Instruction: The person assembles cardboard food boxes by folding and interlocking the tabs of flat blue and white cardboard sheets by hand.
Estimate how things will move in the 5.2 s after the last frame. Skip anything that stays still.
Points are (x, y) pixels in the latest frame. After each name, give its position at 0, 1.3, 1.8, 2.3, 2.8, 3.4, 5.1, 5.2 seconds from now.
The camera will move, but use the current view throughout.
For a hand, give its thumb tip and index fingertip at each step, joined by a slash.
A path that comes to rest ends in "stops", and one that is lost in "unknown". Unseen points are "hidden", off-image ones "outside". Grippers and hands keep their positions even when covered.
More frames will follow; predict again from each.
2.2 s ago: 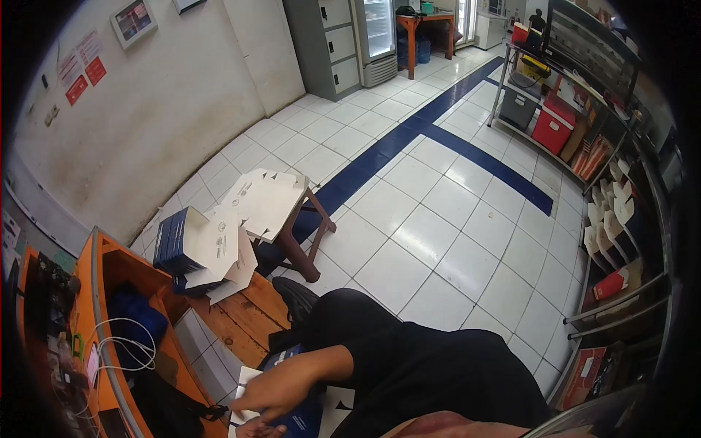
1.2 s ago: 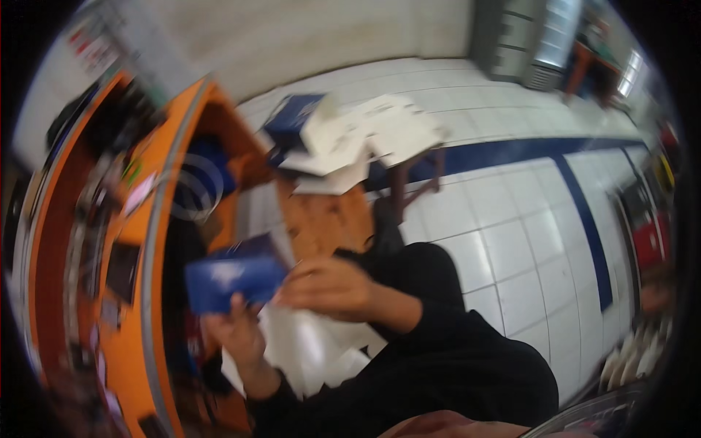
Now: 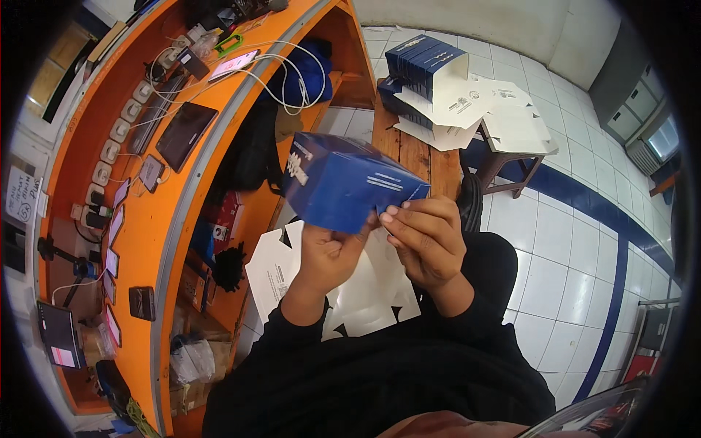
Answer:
blue and white cardboard food box: (350, 186) (372, 220) (422, 154) (432, 167) stops
blue and white cardboard food box: (350, 287) (350, 287) (350, 287) (337, 278) (343, 278) (305, 294) (378, 223) (386, 232)
left hand: (375, 222)/(373, 204) (331, 205)/(323, 191) (345, 241)/(324, 207) (326, 234)/(322, 219) (328, 244)/(320, 236) (261, 279)/(288, 260) (352, 237)/(321, 191) (350, 248)/(314, 189)
right hand: (382, 239)/(385, 221) (415, 195)/(427, 177) (420, 187)/(418, 177) (395, 215)/(400, 197) (378, 237)/(381, 221) (362, 338)/(330, 344) (396, 201)/(405, 187) (396, 215)/(409, 198)

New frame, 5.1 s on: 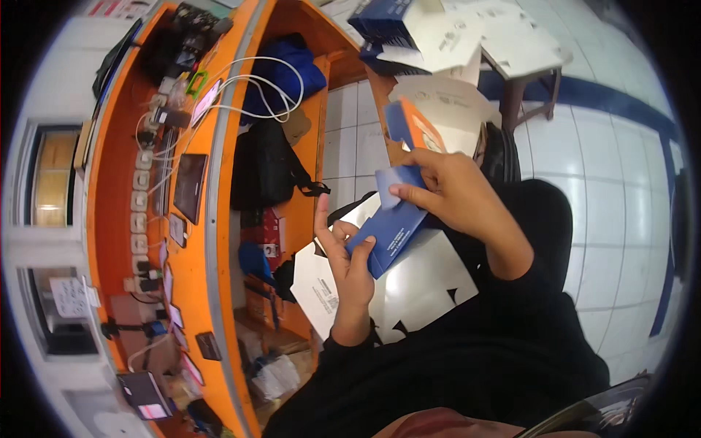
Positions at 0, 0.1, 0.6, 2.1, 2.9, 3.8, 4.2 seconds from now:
blue and white cardboard food box: (394, 214) (406, 222) (383, 260) (439, 290) (443, 312) (277, 256) (284, 258)
left hand: (372, 236)/(325, 198) (372, 250)/(314, 202) (360, 285)/(264, 268) (442, 290)/(443, 298) (423, 331)/(424, 318) (313, 273)/(293, 251) (324, 274)/(301, 256)
right hand: (404, 185)/(411, 163) (408, 201)/(417, 177) (407, 256)/(406, 233) (442, 254)/(430, 241) (438, 311)/(444, 294) (363, 287)/(333, 287) (356, 302)/(332, 299)

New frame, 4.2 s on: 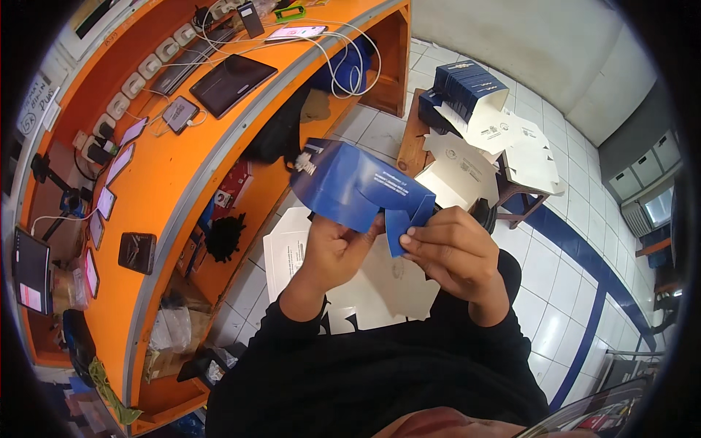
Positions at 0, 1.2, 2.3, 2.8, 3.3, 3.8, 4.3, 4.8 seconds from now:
blue and white cardboard food box: (458, 175) (458, 175) (458, 175) (458, 175) (458, 175) (458, 175) (441, 139) hidden
blue and white cardboard food box: (361, 192) (399, 227) (441, 169) (446, 174) (439, 176) (481, 147) (434, 168) (427, 172)
left hand: (375, 225)/(375, 198) (360, 225)/(342, 189) (413, 127)/(419, 130) (433, 143)/(439, 145) (417, 150)/(411, 151) (424, 180)/(430, 178) (387, 152)/(398, 158) (397, 153)/(399, 149)
right hand: (409, 256)/(410, 240) (436, 226)/(460, 204) (475, 176)/(481, 159) (486, 174)/(486, 168) (470, 173)/(474, 172) (492, 169)/(497, 165) (460, 166)/(459, 155) (460, 174)/(461, 171)

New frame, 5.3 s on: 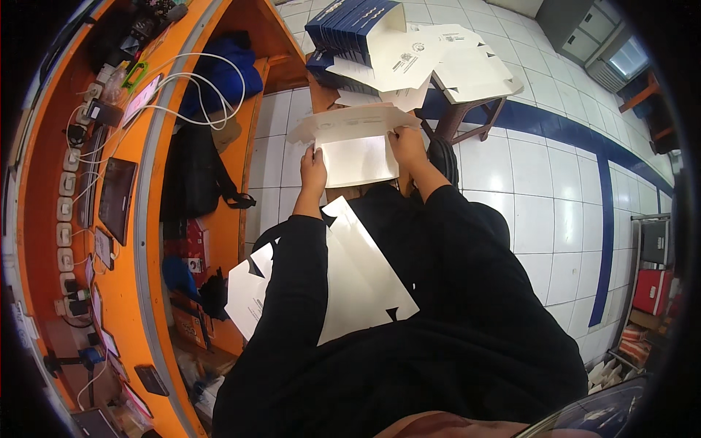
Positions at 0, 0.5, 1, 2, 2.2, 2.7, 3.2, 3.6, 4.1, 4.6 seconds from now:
blue and white cardboard food box: (356, 151) (355, 155) (365, 157) (370, 161) (368, 163) (369, 162) (356, 134) (352, 136) (355, 135) (357, 148)
blue and white cardboard food box: (350, 276) (350, 276) (350, 276) (350, 276) (350, 276) (350, 276) (350, 276) (350, 276) (350, 276) (331, 283)
left hand: (317, 149)/(314, 143) (316, 150)/(319, 147) (326, 150)/(332, 156) (334, 147)/(334, 153) (335, 148)/(331, 148) (336, 167)/(322, 158) (325, 143)/(329, 155) (324, 146)/(329, 157) (327, 149)/(333, 156) (329, 211)/(305, 194)
right hand: (388, 132)/(391, 132) (389, 135)/(393, 135) (399, 132)/(406, 140) (408, 141)/(413, 144) (409, 142)/(413, 142) (404, 155)/(407, 157) (386, 123)/(392, 133) (383, 125)/(391, 124) (387, 122)/(394, 126) (389, 147)/(396, 126)

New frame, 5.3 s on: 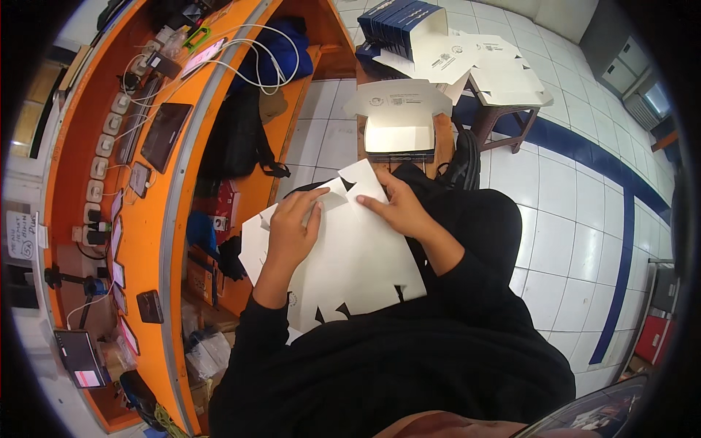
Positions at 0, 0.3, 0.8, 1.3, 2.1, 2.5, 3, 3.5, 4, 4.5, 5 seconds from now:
blue and white cardboard food box: (342, 250) (321, 234) (293, 209) (292, 160) (346, 170) (341, 192) (326, 127) (381, 212) (380, 254) (386, 266) (337, 164)
left hand: (321, 207)/(325, 193) (266, 224)/(281, 219) (261, 196)/(279, 171) (301, 189)/(300, 163) (325, 201)/(323, 183) (316, 202)/(299, 165) (279, 191)/(232, 155) (368, 245)/(374, 232) (376, 257)/(381, 266) (370, 267)/(377, 272) (311, 182)/(321, 171)
right hand: (362, 201)/(360, 180) (371, 231)/(362, 224) (335, 258)/(293, 256) (356, 193)/(329, 178) (383, 125)/(384, 130) (358, 185)/(358, 161) (445, 104)/(421, 110) (399, 174)/(409, 160) (389, 223)/(391, 194) (384, 229)/(387, 222) (368, 212)/(373, 181)

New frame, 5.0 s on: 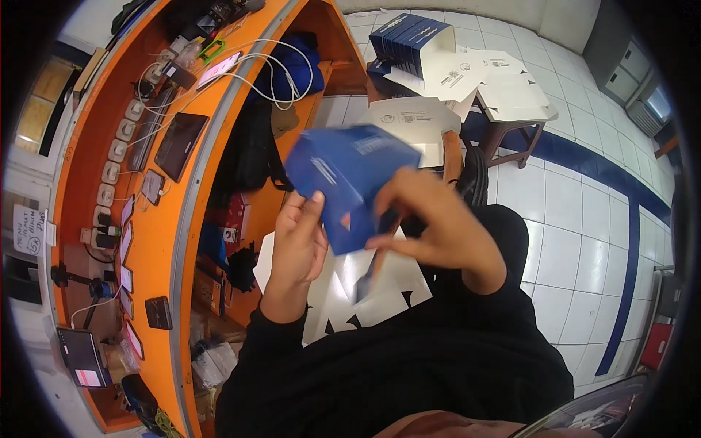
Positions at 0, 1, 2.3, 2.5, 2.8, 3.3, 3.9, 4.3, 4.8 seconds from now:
blue and white cardboard food box: (350, 181) (314, 180) (342, 183) (347, 199) (343, 203) (343, 208) (348, 179) (392, 131) (403, 138)
left hand: (327, 197)/(336, 187) (332, 196)/(328, 182) (292, 201)/(267, 164) (297, 207)/(278, 169) (295, 220)/(278, 176) (275, 212)/(267, 181) (302, 169)/(327, 174) (353, 115)/(354, 114) (376, 124)/(369, 129)
right hand: (382, 227)/(389, 198) (377, 223)/(360, 193) (379, 182)/(396, 129) (383, 183)/(399, 151) (382, 185)/(397, 155) (393, 171)/(388, 180) (410, 205)/(414, 177) (438, 126)/(435, 104) (441, 136)/(439, 118)

